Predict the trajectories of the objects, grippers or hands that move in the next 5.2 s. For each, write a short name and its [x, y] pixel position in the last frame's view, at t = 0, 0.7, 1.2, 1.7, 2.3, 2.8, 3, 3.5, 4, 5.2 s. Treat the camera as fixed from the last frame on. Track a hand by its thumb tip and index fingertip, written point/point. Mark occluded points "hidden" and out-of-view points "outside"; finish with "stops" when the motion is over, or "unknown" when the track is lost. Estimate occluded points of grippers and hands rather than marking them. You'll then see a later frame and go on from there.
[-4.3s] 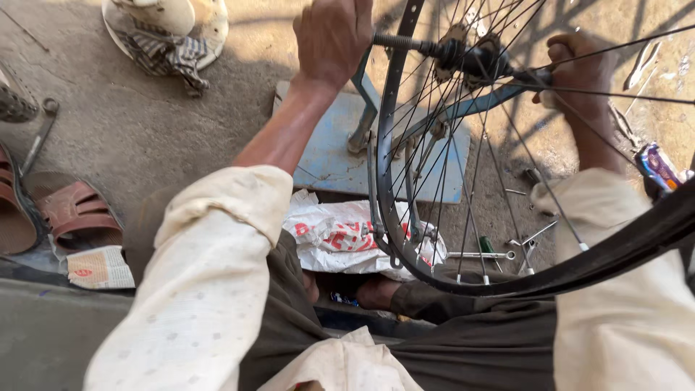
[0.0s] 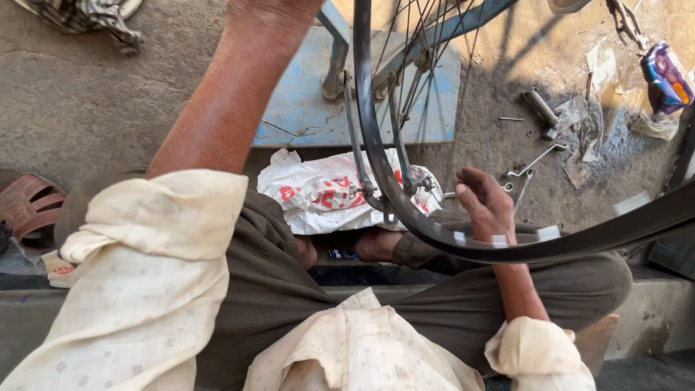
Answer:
black spoked bicycle wheel: hidden [506, 105] [508, 109] [504, 108] [501, 110] [505, 104] [506, 102] [505, 104] [516, 77] [296, 104]
right hand: [457, 189]/[463, 170] [451, 171]/[435, 167] [451, 174]/[434, 169] [448, 170]/[433, 166] [445, 170]/[429, 169] [444, 171]/[428, 168] [444, 170]/[428, 168] [447, 166]/[434, 167] [535, 191]/[539, 179] outside

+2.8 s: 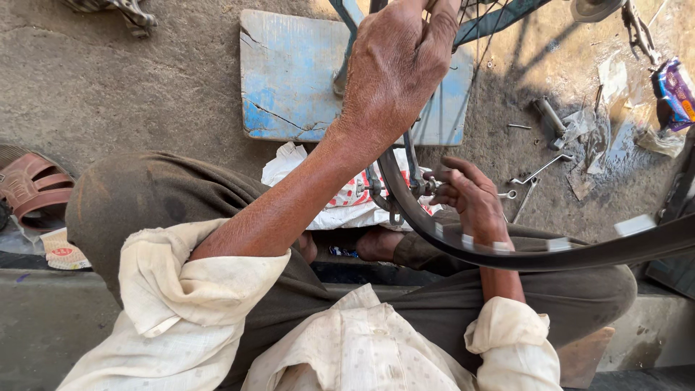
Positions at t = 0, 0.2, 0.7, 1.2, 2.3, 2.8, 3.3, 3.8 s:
black spoked bicycle wheel: [527, 109] [529, 107] [526, 108] [537, 82] [311, 94] [416, 54] [508, 70] [509, 56]
ring-shaped metal spoke wrench: hidden hidden hidden hidden hidden hidden outside [414, 123]
left hand: outside/[443, 15] [451, 1]/[443, 16] [443, 9]/[433, 35] [416, 99]/[403, 76] [329, 48]/[332, 46] [362, 81]/[357, 72] [427, 105]/[414, 99] [405, 93]/[389, 95]
right hand: [454, 172]/[437, 168] [454, 172]/[437, 168] [458, 168]/[443, 167] [547, 199]/[551, 187] outside outside [640, 341]/[624, 339] [429, 121]/[419, 107]

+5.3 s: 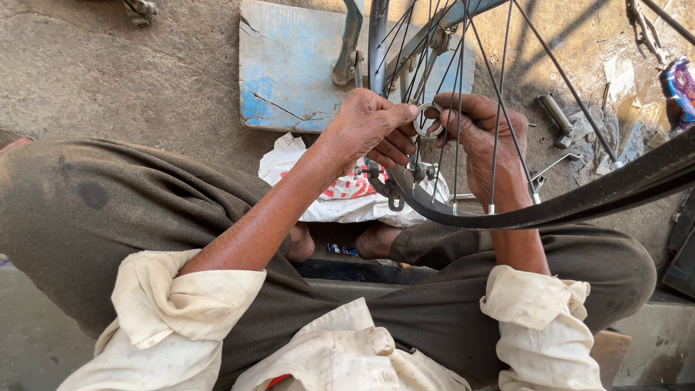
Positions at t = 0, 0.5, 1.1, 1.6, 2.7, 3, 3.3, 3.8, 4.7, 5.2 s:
black spoked bicycle wheel: [510, 87] [512, 86] [508, 91] [507, 87] [513, 74] [509, 74] [513, 66] [515, 68] [510, 70] [509, 72]
ring-shaped metal spoke wrench: [429, 121] [426, 121] [424, 165] [420, 175] [416, 169] [412, 174] [416, 168] [434, 166] [413, 154] [412, 157]
left hand: [414, 108]/[411, 132] [419, 127]/[415, 126] [425, 147]/[421, 143] [434, 158]/[421, 155] [415, 171]/[430, 161] [430, 168]/[408, 158] [434, 151]/[417, 148] [441, 106]/[422, 87] [420, 134]/[418, 133] [413, 152]/[413, 144]
right hand: [445, 114]/[442, 100] [436, 131]/[443, 105] [433, 163]/[434, 153] [445, 176]/[432, 160] [440, 163]/[418, 145] [441, 171]/[417, 144] [439, 160]/[422, 144] [445, 171]/[447, 153] [418, 159]/[424, 143] [418, 161]/[424, 146]

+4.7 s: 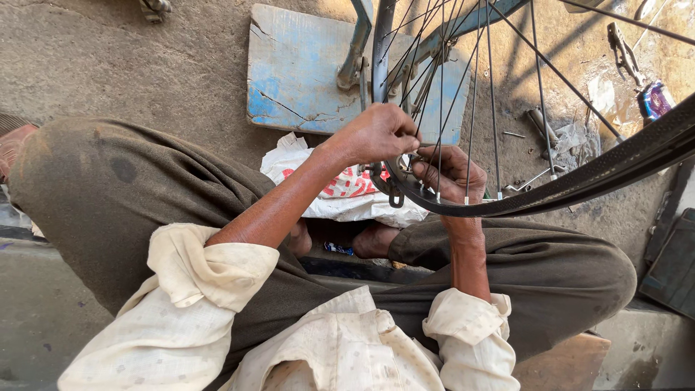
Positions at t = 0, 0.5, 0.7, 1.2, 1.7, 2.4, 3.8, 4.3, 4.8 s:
ring-shaped metal spoke wrench: [410, 162] [409, 165] [407, 169] [407, 176] [408, 177] [405, 173] hidden [406, 161] [413, 163]
left hand: [418, 143]/[415, 142] [410, 160]/[411, 152] [414, 161]/[413, 154] [429, 164]/[404, 157] [423, 171]/[414, 164] [425, 167]/[418, 162] [415, 156]/[399, 141] [428, 84]/[415, 84] [426, 118]/[414, 82]
right hand: [416, 166]/[422, 151] [415, 169]/[421, 155] [425, 166]/[418, 153] [431, 178]/[419, 163] [432, 178]/[417, 158] [424, 178]/[415, 155] [401, 167]/[409, 132] [413, 166]/[413, 145] [422, 168]/[427, 149]

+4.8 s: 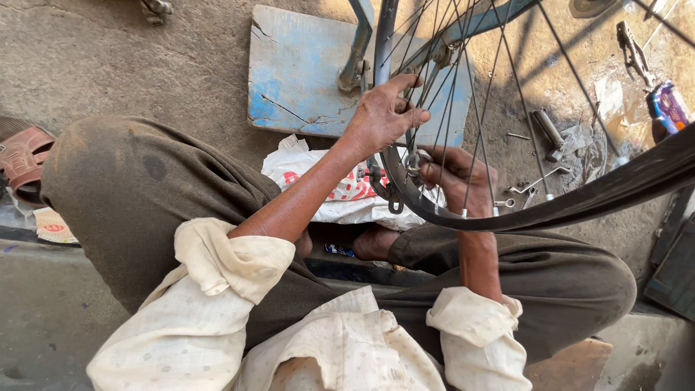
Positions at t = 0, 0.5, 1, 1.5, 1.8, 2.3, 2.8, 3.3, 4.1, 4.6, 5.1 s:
black spoked bicycle wheel: [510, 87] [506, 88] [508, 88] [509, 84] [510, 85] [508, 81] [508, 83] [507, 77] stops
ring-shaped metal spoke wrench: [417, 162] [402, 163] [400, 167] [409, 166] [414, 166] [416, 165] [404, 159] [408, 165] [407, 171] [419, 161] [423, 168]
left hand: [429, 118]/[418, 81] [421, 119]/[397, 104] [414, 161]/[406, 151] [415, 154]/[402, 131] [437, 111]/[415, 102] [450, 144]/[426, 117] [420, 118]/[421, 138] [419, 157]/[415, 153] [425, 152]/[414, 161] [457, 129]/[433, 110] [444, 130]/[422, 107]
right hand: [426, 167]/[431, 148] [403, 165]/[409, 154] [406, 166]/[414, 153] [417, 166]/[415, 135] [423, 174]/[424, 152] [422, 158]/[428, 144] [412, 166]/[419, 153] [424, 164]/[423, 150] [428, 165]/[419, 148] [427, 148]/[422, 143] [432, 167]/[432, 153]

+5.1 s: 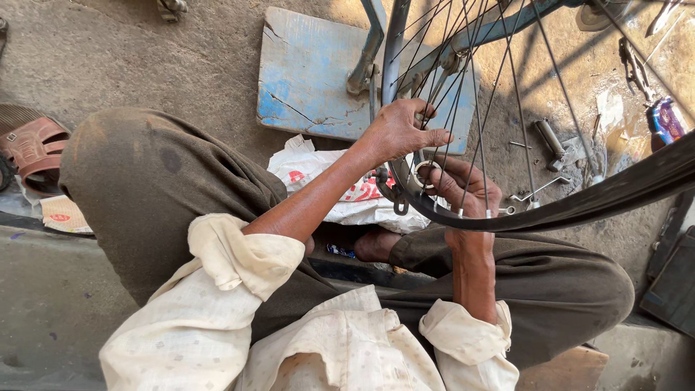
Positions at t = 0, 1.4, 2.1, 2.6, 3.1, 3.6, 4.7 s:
black spoked bicycle wheel: [516, 87] [514, 89] [516, 82] [513, 85] [518, 84] [516, 94] [524, 123]
ring-shaped metal spoke wrench: [428, 175] [420, 178] [424, 177] [417, 188] [426, 180] [433, 173] [490, 230]
left hand: [450, 139]/[429, 114] [414, 178]/[431, 168] [422, 179]/[437, 170] [431, 187]/[424, 181] [439, 172]/[418, 158] [437, 100]/[417, 96] [371, 70]/[406, 99]
right hand: [437, 174]/[437, 160] [434, 177]/[433, 166] [440, 179]/[425, 156] [444, 194]/[425, 158] [426, 182]/[432, 152] [436, 178]/[444, 153] [504, 215]/[496, 206]

